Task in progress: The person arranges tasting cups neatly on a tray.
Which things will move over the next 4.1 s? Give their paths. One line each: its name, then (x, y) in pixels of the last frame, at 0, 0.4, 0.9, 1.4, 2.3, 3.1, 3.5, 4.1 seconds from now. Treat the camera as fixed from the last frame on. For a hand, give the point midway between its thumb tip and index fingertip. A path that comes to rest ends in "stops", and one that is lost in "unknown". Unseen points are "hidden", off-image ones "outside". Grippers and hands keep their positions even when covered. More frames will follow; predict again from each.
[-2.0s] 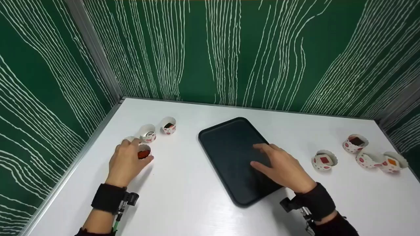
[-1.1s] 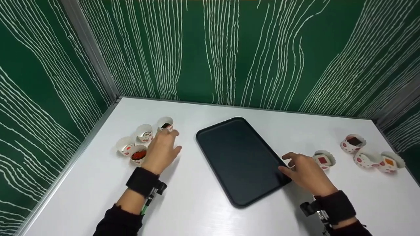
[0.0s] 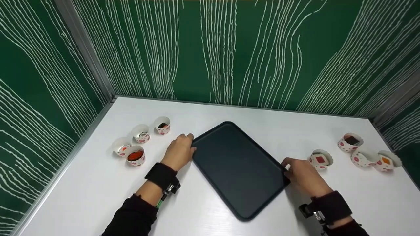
left hand: (202, 144) (196, 147) (195, 148) (191, 160) (192, 177) (197, 176) (198, 179) (198, 180)
right hand: (292, 170) (292, 171) (295, 175) (294, 166) (285, 151) (291, 170) (293, 171) (294, 172)

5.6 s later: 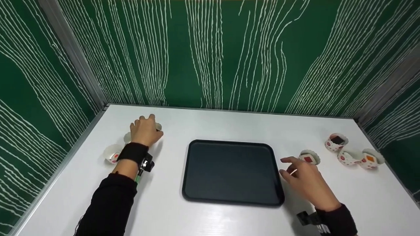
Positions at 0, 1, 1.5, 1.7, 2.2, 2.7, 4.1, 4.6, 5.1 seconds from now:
paper cup with black and orange food: (156, 130) (158, 130) (164, 130) (169, 135) (181, 152) (200, 167) (233, 183) (234, 182) (239, 182)
left hand: (166, 123) (166, 126) (175, 127) (180, 132) (192, 149) (213, 165) (247, 182) (240, 178) (241, 181)
right hand: (289, 165) (288, 166) (287, 166) (286, 166) (282, 167) (272, 169) (249, 182) stops

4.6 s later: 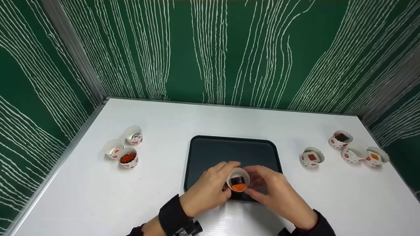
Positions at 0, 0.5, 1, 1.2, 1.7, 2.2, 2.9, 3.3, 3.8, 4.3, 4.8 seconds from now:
paper cup with black and orange food: (238, 180) (243, 181) (246, 182) (246, 183) (243, 181) (229, 164) (207, 146) (203, 144) (199, 143) (199, 141) (199, 140)
left hand: (243, 176) (245, 178) (246, 182) (247, 184) (239, 178) (209, 154) (193, 145) stops
right hand: (251, 180) (251, 180) (250, 181) (248, 183) (246, 179) (234, 162) (214, 145) (210, 141) (204, 143) (203, 140) (206, 136)

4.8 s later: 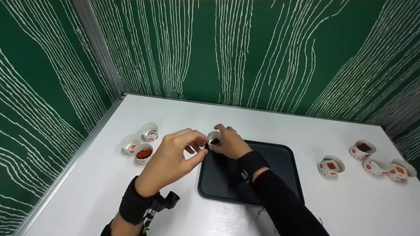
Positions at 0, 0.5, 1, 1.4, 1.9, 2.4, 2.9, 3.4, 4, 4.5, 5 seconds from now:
paper cup with red roe: (144, 153) (144, 153) (144, 153) (144, 153) (144, 153) (144, 153) (144, 153) (144, 153) (146, 154) (149, 156) (152, 158)
left hand: (216, 147) (218, 150) (224, 153) (226, 157) (228, 159) (233, 164) (207, 150) (161, 140) (156, 148) (159, 150) (163, 154)
right hand: (222, 137) (229, 136) (246, 137) (261, 146) (287, 159) (298, 167) (303, 170) (301, 173) stops

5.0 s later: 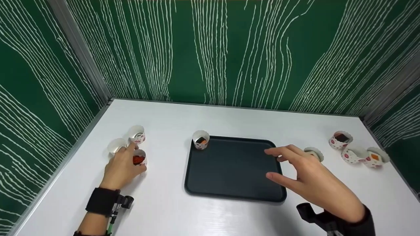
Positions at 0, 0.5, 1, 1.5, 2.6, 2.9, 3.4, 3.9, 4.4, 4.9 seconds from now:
paper cup with red roe: (138, 159) (141, 158) (157, 151) (183, 150) (232, 170) (235, 172) (236, 172) (235, 170) (237, 168) (241, 165)
left hand: (149, 155) (152, 153) (167, 150) (195, 150) (247, 170) (249, 172) (249, 171) (242, 168) (240, 166) (243, 164)
right hand: (275, 162) (275, 161) (276, 161) (273, 161) (262, 165) (257, 169) (253, 172) (253, 170) stops

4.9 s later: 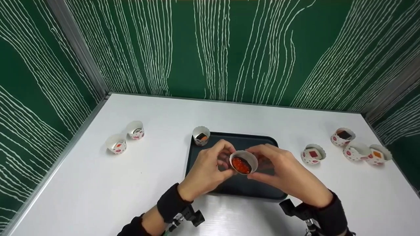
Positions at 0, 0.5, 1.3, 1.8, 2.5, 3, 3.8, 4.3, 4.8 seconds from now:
paper cup with red roe: (243, 163) (245, 162) (250, 163) (252, 165) (253, 168) (252, 167) (235, 148) (225, 139) (221, 137)
left hand: (245, 161) (246, 162) (248, 162) (250, 165) (250, 168) (235, 155) (210, 136) stops
right hand: (254, 165) (255, 165) (255, 163) (256, 166) (255, 168) (255, 167) (237, 146) (228, 138) (223, 135)

